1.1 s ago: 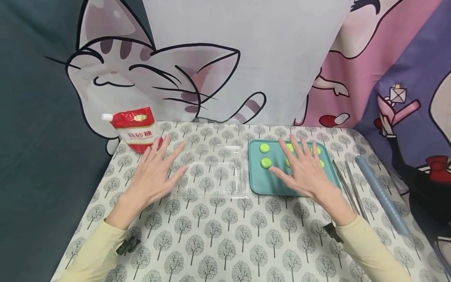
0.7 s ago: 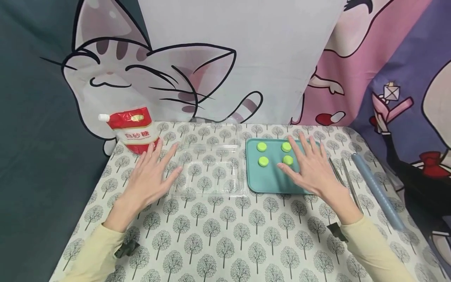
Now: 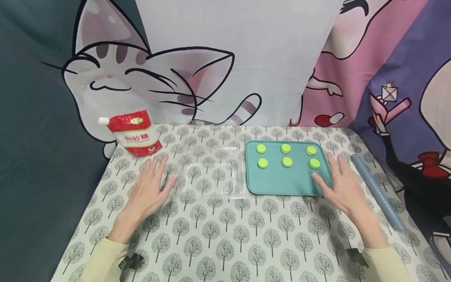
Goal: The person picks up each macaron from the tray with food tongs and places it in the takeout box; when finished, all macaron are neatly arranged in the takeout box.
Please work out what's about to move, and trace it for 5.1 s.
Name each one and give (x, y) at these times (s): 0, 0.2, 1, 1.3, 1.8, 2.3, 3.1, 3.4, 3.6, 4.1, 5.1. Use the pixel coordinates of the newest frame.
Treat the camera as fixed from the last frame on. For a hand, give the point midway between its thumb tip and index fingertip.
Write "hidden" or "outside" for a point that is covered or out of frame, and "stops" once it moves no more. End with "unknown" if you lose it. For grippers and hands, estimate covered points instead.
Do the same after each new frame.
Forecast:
metal food tongs: (343, 183) (343, 183) (343, 183) (343, 183) (345, 185) (347, 183) (353, 182) (343, 187) (338, 188) (333, 188) (300, 171)
green macaron: (314, 164) (314, 164) (314, 164) (314, 164) (314, 164) (314, 164) (314, 164) (314, 164) (314, 164) (314, 164) (276, 144)
left hand: (170, 166) (170, 170) (174, 173) stops
right hand: (324, 164) (337, 168) (356, 189) (356, 195) (356, 197) (363, 196) (365, 195) (356, 197) (352, 198) (345, 197) (316, 179)

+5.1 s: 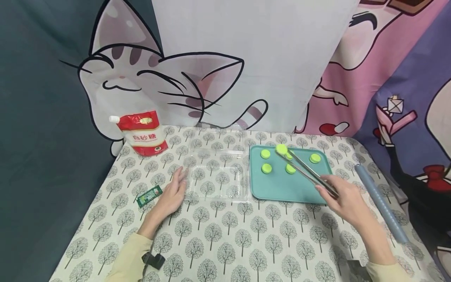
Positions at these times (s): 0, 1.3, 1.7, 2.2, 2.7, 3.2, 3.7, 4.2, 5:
metal food tongs: (309, 172) (223, 170) (219, 171) (228, 171) (260, 167) (304, 160) (328, 166) (333, 173) (332, 177)
green macaron: (281, 149) (200, 165) (198, 168) stops
right hand: (320, 185) (234, 175) (231, 178) (239, 177) (271, 176) (315, 173) (339, 177) (344, 183) (343, 188)

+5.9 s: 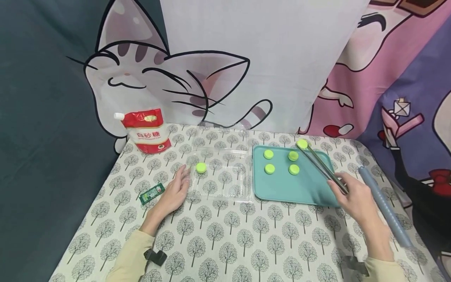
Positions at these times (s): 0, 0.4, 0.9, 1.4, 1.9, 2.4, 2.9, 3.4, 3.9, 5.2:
metal food tongs: (324, 168) (307, 167) (277, 167) (250, 172) (236, 173) (235, 172) (242, 173) (267, 171) (300, 174) (317, 187)
green macaron: (302, 144) (282, 143) (250, 147) (224, 160) (214, 167) stops
right hand: (333, 180) (316, 179) (287, 177) (260, 179) (247, 179) (245, 180) (253, 181) (277, 182) (311, 186) (326, 198)

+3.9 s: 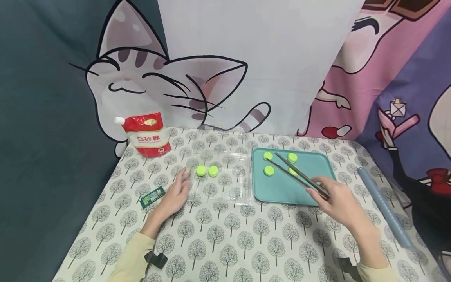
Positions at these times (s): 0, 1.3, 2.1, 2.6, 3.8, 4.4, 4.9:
metal food tongs: (299, 175) (316, 188) (308, 177) (288, 171) (248, 175) (251, 176) (272, 172)
green macaron: (293, 172) (293, 170) (280, 156) (259, 151) (226, 170) stops
right hand: (309, 187) (326, 199) (316, 189) (298, 181) (259, 183) (262, 183) (284, 181)

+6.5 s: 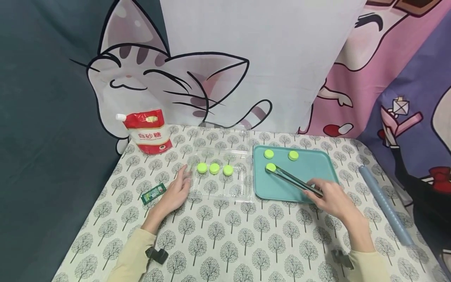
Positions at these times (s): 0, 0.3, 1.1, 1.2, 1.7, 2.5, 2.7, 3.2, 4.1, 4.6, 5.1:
metal food tongs: (297, 182) (299, 177) (277, 168) (272, 169) (240, 175) (226, 181) (228, 181) (241, 179) (288, 161) (290, 164) (290, 168)
green macaron: (271, 168) (272, 161) (246, 154) (242, 156) (212, 167) (200, 179) stops
right hand: (307, 190) (308, 187) (288, 178) (283, 178) (251, 181) (234, 185) (236, 187) (252, 187) (296, 170) (299, 175) (298, 177)

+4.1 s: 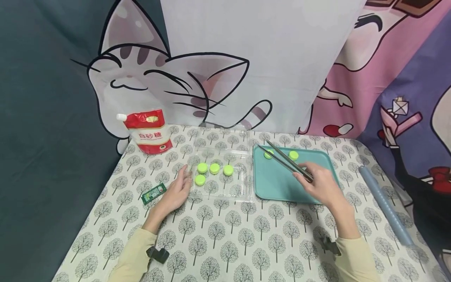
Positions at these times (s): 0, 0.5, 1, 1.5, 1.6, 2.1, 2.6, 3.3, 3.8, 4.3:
metal food tongs: (288, 161) (290, 164) (290, 168) (292, 166) (292, 165) (282, 163) (256, 173) (237, 182) (239, 183) (239, 174)
green macaron: (268, 154) (268, 154) (269, 153) (270, 149) (269, 147) (254, 144) (227, 161) (213, 179) stops
right hand: (296, 170) (299, 175) (298, 177) (301, 175) (301, 174) (292, 173) (267, 182) (248, 189) (249, 190) (250, 183)

